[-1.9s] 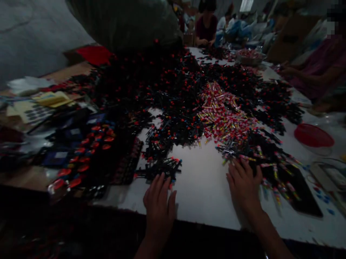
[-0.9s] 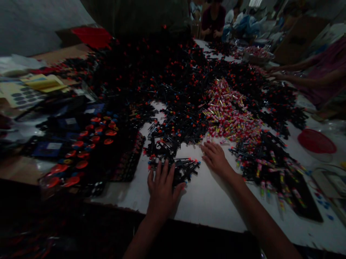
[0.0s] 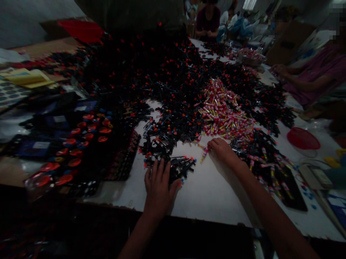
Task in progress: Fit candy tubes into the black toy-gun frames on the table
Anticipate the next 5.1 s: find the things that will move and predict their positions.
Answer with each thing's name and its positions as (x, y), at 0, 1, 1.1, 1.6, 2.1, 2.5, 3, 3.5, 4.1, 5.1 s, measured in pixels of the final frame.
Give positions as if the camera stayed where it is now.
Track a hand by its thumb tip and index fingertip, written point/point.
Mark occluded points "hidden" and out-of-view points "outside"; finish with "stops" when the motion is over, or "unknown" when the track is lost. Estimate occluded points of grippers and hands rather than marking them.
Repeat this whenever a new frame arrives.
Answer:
black toy-gun frame: hidden hidden hidden (161, 150) (177, 170) (179, 171) (216, 149) hidden hidden hidden
black toy-gun frame: hidden hidden hidden hidden (191, 164) (191, 164) (192, 163) (187, 157) (183, 168) (181, 181)
pink-capped candy tube: (205, 152) (203, 153) (204, 153) (205, 163) (196, 182) (200, 179) (226, 162) hidden hidden hidden
pink-capped candy tube: hidden hidden hidden hidden (207, 188) (212, 187) (239, 178) (215, 183) (208, 185) (199, 198)
left hand: (178, 178)/(171, 163) (171, 174)/(166, 161) (169, 168)/(168, 159) (172, 164)/(171, 159) (189, 173)/(186, 171) (192, 176)/(189, 175) (193, 171)/(189, 164) (192, 164)/(189, 163) (194, 171)/(189, 170) (174, 194)/(178, 182)
right hand: (213, 148)/(208, 147) (204, 156)/(205, 156) (206, 155)/(207, 155) (204, 166)/(205, 163) (196, 185)/(193, 181) (201, 182)/(197, 178) (226, 170)/(225, 162) (207, 177)/(204, 169) (201, 182)/(197, 174) (192, 198)/(194, 196)

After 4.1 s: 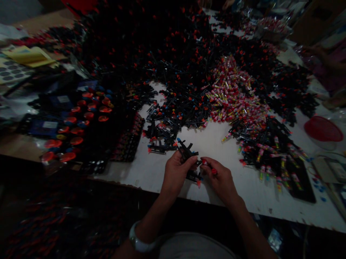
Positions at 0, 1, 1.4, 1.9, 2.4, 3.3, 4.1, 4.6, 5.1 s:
black toy-gun frame: (187, 153) (184, 166) (179, 156) (181, 158) (181, 158) (184, 155) (183, 156) hidden hidden
pink-capped candy tube: (212, 170) (201, 182) (209, 168) (200, 170) (197, 169) (201, 168) (198, 168) hidden hidden
left hand: (197, 157)/(193, 156) (176, 177)/(181, 166) (186, 165)/(187, 164) (192, 165)/(191, 166) (190, 164)/(190, 164) (194, 162)/(193, 163) (195, 162)/(194, 164) (183, 162)/(176, 155) (181, 159)/(181, 156)
right hand: (204, 168)/(200, 160) (194, 182)/(197, 181) (205, 171)/(202, 169) (197, 174)/(193, 170) (196, 173)/(194, 166) (195, 173)/(199, 166) (195, 173)/(195, 171) (216, 145)/(215, 133) (199, 141)/(198, 133)

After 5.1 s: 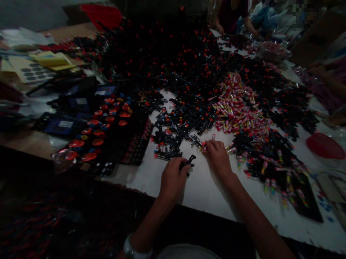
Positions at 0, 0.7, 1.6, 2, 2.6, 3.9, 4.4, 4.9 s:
black toy-gun frame: (187, 163) (195, 164) (184, 170) (185, 171) hidden hidden hidden hidden
black toy-gun frame: hidden hidden hidden hidden hidden (179, 155) (190, 164) (191, 171)
pink-capped candy tube: (205, 147) (208, 164) (204, 174) (200, 182) hidden hidden hidden hidden
pink-capped candy tube: hidden hidden hidden hidden hidden (200, 165) (210, 166) (208, 174)
bunch of pink and yellow candy tubes: hidden hidden hidden hidden (229, 123) (209, 141) stops
left hand: (188, 166)/(188, 163) (195, 169)/(195, 162) (198, 173)/(197, 173) (198, 175)/(197, 173) (205, 151)/(206, 140) (171, 150)/(176, 149) (178, 155)/(183, 156) (199, 170)/(196, 168)
right hand: (205, 149)/(205, 141) (204, 163)/(204, 166) (203, 179)/(198, 171) (199, 185)/(193, 181) (224, 127)/(228, 119) (204, 154)/(203, 153) (210, 169)/(207, 170) (206, 180)/(203, 174)

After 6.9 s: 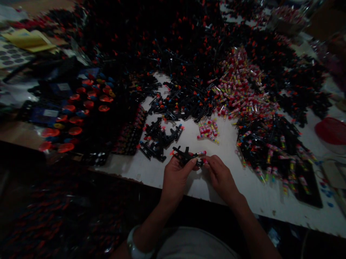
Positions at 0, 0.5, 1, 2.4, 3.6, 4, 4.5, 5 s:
black toy-gun frame: (186, 157) (202, 153) hidden hidden hidden hidden hidden hidden
black toy-gun frame: hidden hidden (179, 136) (187, 152) (186, 154) (188, 156) (199, 154) hidden
pink-capped candy tube: (205, 163) (215, 164) hidden hidden hidden hidden hidden hidden
pink-capped candy tube: hidden hidden hidden (205, 163) (201, 166) (204, 165) (212, 167) hidden
left hand: (197, 159)/(193, 156) (202, 159)/(200, 154) (178, 141)/(175, 136) (196, 157)/(196, 158) (199, 161)/(195, 160) (197, 158)/(196, 163) (202, 159)/(203, 162) (161, 139)/(161, 132)
right hand: (206, 166)/(199, 160) (218, 166)/(217, 163) (195, 157)/(201, 155) (205, 166)/(203, 161) (204, 171)/(199, 164) (203, 170)/(203, 163) (214, 168)/(214, 164) (213, 143)/(212, 139)

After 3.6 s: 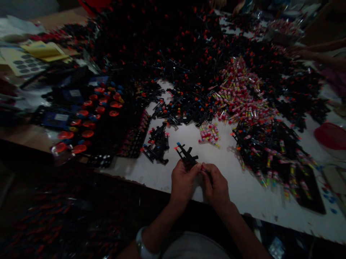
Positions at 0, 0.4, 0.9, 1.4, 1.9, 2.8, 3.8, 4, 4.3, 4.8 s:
black toy-gun frame: (188, 157) (189, 159) (201, 157) hidden hidden hidden hidden hidden hidden hidden
black toy-gun frame: hidden hidden hidden (166, 138) (193, 155) (189, 157) (196, 161) (197, 162) (193, 162) hidden
pink-capped candy tube: (203, 169) (205, 168) (213, 170) hidden hidden hidden hidden hidden hidden hidden
pink-capped candy tube: hidden hidden hidden (211, 143) (207, 148) (212, 165) hidden hidden hidden hidden
left hand: (200, 164)/(196, 163) (198, 161)/(198, 166) (203, 162)/(204, 165) (164, 142)/(164, 136) (186, 156)/(188, 155) (199, 164)/(198, 162) unknown
right hand: (205, 174)/(201, 167) (204, 173)/(205, 166) (215, 171)/(215, 167) (214, 147)/(213, 143) (207, 150)/(204, 151) (210, 170)/(206, 165) (184, 165)/(177, 168) (200, 175)/(196, 173) (205, 178)/(202, 177) (212, 146)/(208, 139)

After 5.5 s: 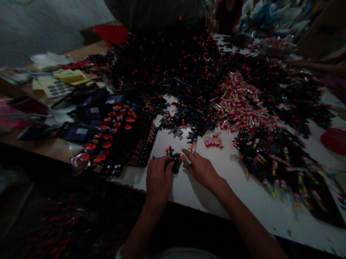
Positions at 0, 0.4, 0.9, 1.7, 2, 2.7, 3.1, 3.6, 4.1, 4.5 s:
black toy-gun frame: (176, 163) (181, 167) (184, 159) (188, 163) (200, 164) hidden hidden hidden hidden hidden
black toy-gun frame: hidden hidden (160, 167) (160, 167) (160, 167) (177, 163) (176, 164) (179, 164) (190, 170) (191, 170)
black toy-gun frame: hidden hidden hidden hidden (194, 165) (194, 165) (194, 165) (196, 165) (182, 164) (183, 164)
pink-capped candy tube: (209, 158) (208, 165) (206, 176) (203, 179) (215, 175) hidden hidden hidden hidden hidden
pink-capped candy tube: hidden hidden hidden hidden hidden hidden (205, 150) (206, 178) (219, 178) (217, 181)
left hand: (172, 163)/(172, 160) (173, 174)/(172, 165) (192, 166)/(191, 165) (197, 170)/(194, 168) (197, 170)/(195, 166) (180, 169)/(175, 157) (179, 168)/(174, 160) (189, 174)/(190, 177) (203, 174)/(202, 175) (204, 176)/(203, 177)
right hand: (185, 164)/(182, 150) (194, 165)/(190, 163) (206, 179)/(205, 173) (203, 182)/(200, 183) (220, 177)/(216, 175) (214, 150)/(204, 144) (208, 151)/(204, 150) (202, 178)/(204, 176) (213, 182)/(211, 171) (213, 183)/(208, 174)

